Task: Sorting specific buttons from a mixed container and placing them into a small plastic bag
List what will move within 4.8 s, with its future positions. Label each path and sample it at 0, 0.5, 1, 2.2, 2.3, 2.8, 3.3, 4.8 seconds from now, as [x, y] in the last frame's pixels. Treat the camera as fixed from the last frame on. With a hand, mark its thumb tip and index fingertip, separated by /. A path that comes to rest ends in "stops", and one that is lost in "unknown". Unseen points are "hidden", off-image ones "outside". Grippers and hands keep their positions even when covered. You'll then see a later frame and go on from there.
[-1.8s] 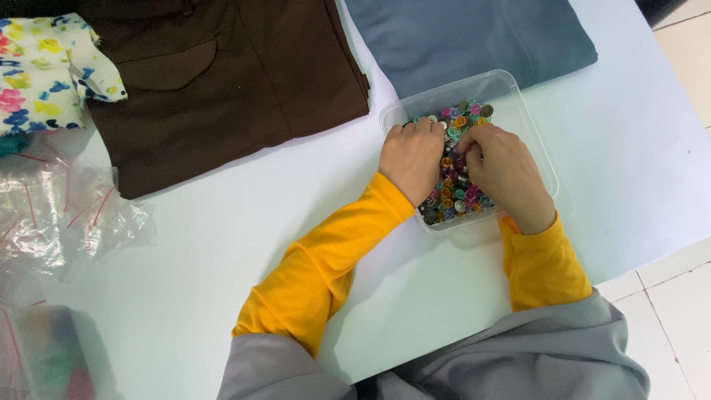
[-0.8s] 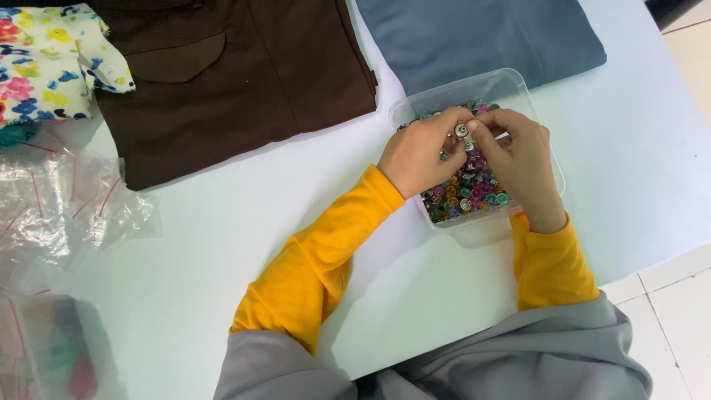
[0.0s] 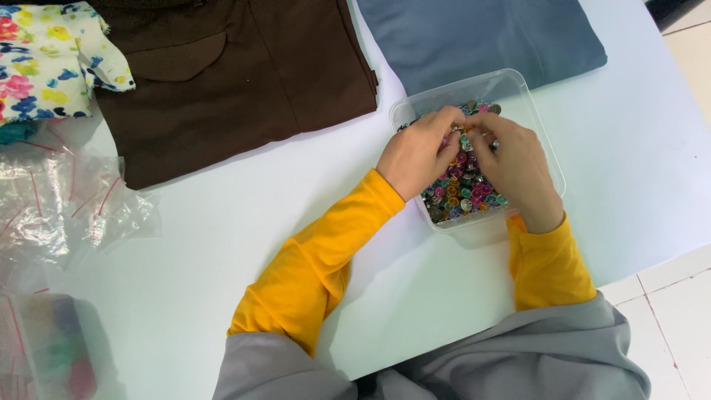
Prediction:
pale green shiny button: hidden hidden [423, 131] [292, 190] [292, 189] [291, 192] [291, 192] [298, 188]
green shiny button: hidden hidden [476, 119] [316, 188] [317, 185] [316, 181] [315, 182] [330, 179]
left hand: [454, 136]/[461, 124] [457, 128]/[466, 118] [420, 129]/[426, 118] [298, 196]/[293, 183] [296, 196]/[293, 181] [297, 199]/[292, 188] [297, 200]/[292, 188] [436, 162]/[437, 129]
right hand: [471, 132]/[464, 126] [476, 131]/[469, 126] [480, 118]/[474, 114] [318, 190]/[315, 186] [320, 189]/[317, 186] [322, 189]/[317, 185] [321, 189]/[315, 184] [447, 215]/[456, 139]

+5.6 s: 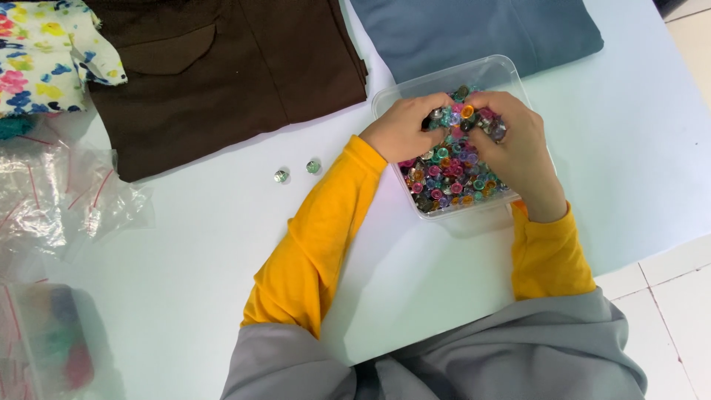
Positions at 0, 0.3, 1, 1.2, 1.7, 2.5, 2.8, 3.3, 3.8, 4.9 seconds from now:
pale green shiny button: hidden hidden hidden hidden hidden hidden hidden hidden [428, 111] [213, 205]
pale green shiny button: hidden hidden hidden hidden hidden hidden hidden hidden [473, 121] [249, 195]
left hand: [447, 133]/[453, 110] [443, 135]/[460, 108] [428, 144]/[434, 137] [433, 139]/[434, 135] [448, 120]/[458, 108] [462, 116]/[454, 115] [461, 118]/[463, 94] [466, 116]/[473, 107] [423, 120]/[427, 105] [210, 205]/[213, 200]
right hand: [469, 131]/[469, 104] [486, 120]/[468, 104] [456, 157]/[454, 119] [462, 147]/[457, 124] [467, 117]/[465, 107] [468, 117]/[468, 128] [470, 124]/[472, 141] [473, 111]/[458, 115] [466, 133]/[478, 107] [242, 202]/[243, 197]

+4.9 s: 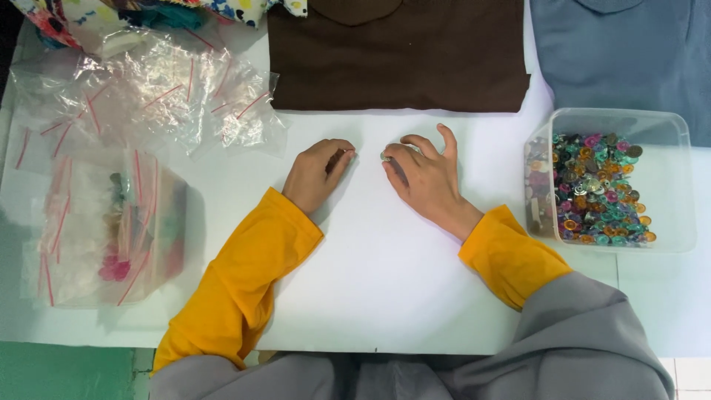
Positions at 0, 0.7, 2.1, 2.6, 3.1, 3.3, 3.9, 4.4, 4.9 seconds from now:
green shiny button: hidden hidden hidden hidden hidden hidden [567, 195] [595, 174] [644, 161]
left hand: [350, 153]/[352, 150] [354, 151]/[355, 147] [553, 193]/[567, 174] [569, 158]/[576, 151] [565, 170]/[562, 170] [558, 167]/[557, 171] [565, 171]/[556, 176] [587, 162]/[599, 157] [541, 175]/[556, 166]
right hand: [384, 161]/[387, 156] [383, 156]/[386, 155] [575, 226]/[600, 159] [592, 200]/[603, 156] [603, 192]/[605, 161] [618, 184]/[629, 153] [583, 205]/[593, 192] [621, 169]/[612, 172] [671, 166]/[666, 154]

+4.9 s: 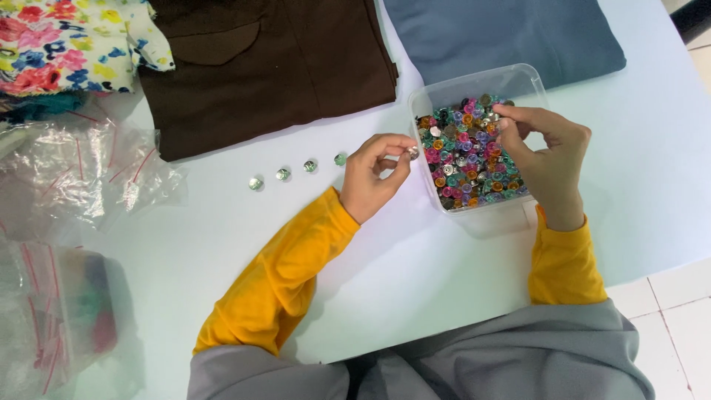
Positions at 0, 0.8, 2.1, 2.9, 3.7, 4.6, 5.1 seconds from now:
brown shiny button: [412, 152] [322, 194] [313, 183] stops
green shiny button: [495, 118] [348, 193] [345, 175] stops
left hand: [407, 157]/[414, 146] [320, 202]/[321, 194] [313, 187]/[309, 186] [456, 180]/[464, 166] [455, 149]/[448, 161] [459, 162]/[469, 133] [443, 153]/[442, 155]
right hand: [505, 118]/[496, 109] [344, 201]/[342, 191] [342, 180]/[338, 178] [472, 186]/[466, 166] [468, 173]/[466, 139] [497, 136]/[492, 116] [472, 163]/[467, 146]

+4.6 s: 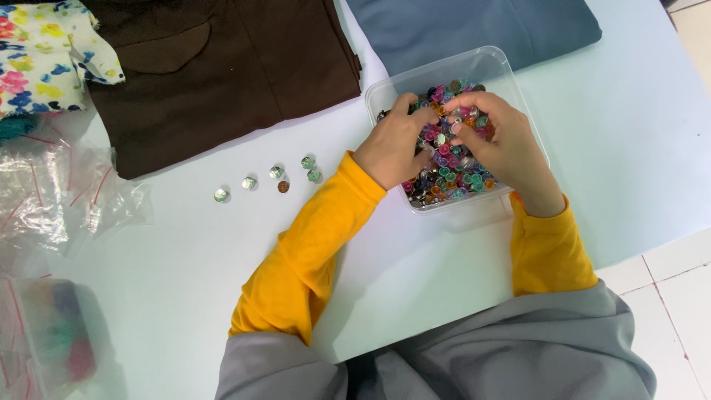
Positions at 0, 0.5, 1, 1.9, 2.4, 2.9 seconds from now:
silver-backed green button: hidden hidden hidden hidden [432, 118] [395, 141]
silver-backed button: hidden hidden [440, 135] [453, 124] [451, 116] [454, 117]
left hand: [425, 152]/[433, 121] [412, 143]/[411, 145] [423, 130]/[428, 133] [421, 159]/[421, 155] [425, 119]/[440, 103] [393, 153]/[396, 127]
right hand: [457, 123]/[449, 102] [438, 152]/[431, 135] [444, 138]/[438, 125] [460, 128]/[454, 122] [459, 122]/[456, 110] [458, 118]/[456, 121]

